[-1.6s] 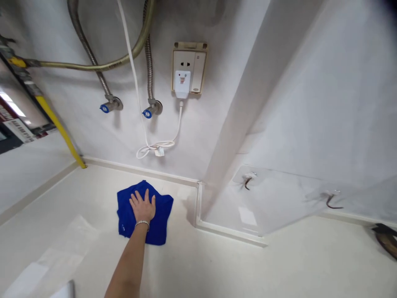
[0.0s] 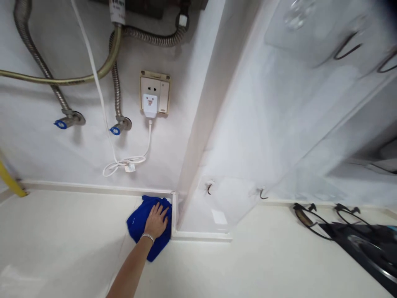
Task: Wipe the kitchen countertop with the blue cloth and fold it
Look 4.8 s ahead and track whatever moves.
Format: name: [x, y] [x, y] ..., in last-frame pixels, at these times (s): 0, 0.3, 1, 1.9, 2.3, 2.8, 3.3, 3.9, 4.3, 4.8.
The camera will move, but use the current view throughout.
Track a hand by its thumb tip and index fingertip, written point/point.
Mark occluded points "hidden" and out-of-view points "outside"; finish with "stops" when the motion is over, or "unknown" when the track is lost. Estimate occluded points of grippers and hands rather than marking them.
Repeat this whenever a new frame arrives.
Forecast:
blue cloth: [150, 226] [145, 248] outside [144, 278] [163, 291] outside outside outside outside outside
left hand: [166, 216]/[169, 207] [164, 238]/[166, 226] outside [157, 259]/[149, 243] [182, 278]/[175, 257] outside outside outside outside outside

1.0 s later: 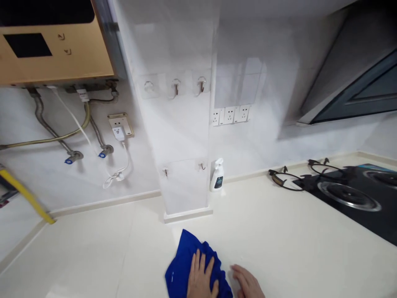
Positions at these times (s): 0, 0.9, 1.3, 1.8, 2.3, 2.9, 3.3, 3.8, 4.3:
blue cloth: [196, 269] [148, 253] [163, 258] [220, 290] outside outside outside [216, 293] [222, 297]
left hand: [214, 282]/[212, 258] [156, 239]/[149, 230] [176, 247]/[169, 235] outside/[238, 276] outside/[233, 294] [145, 277]/[137, 266] [159, 280]/[147, 268] outside/[235, 276] [190, 262]/[191, 255]
right hand: [245, 292]/[233, 275] [247, 291]/[233, 272] [247, 292]/[233, 274] [264, 279]/[256, 269] [262, 283]/[255, 273] [259, 287]/[252, 278] [258, 286]/[250, 279] [254, 283]/[247, 276] [257, 282]/[248, 272]

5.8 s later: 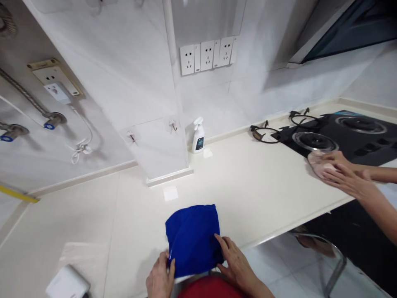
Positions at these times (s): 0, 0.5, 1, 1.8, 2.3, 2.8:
blue cloth: [194, 239] [194, 240] [193, 229] [196, 210] [197, 217] [196, 211]
left hand: [172, 260]/[170, 259] [176, 256]/[173, 254] [175, 231]/[174, 231] [181, 228]/[178, 230] [179, 236]/[173, 229] [175, 235]/[179, 224]
right hand: [225, 265]/[216, 235] [221, 257]/[210, 246] [220, 235]/[212, 229] [226, 227]/[220, 219] [228, 238]/[221, 231] [223, 230]/[216, 224]

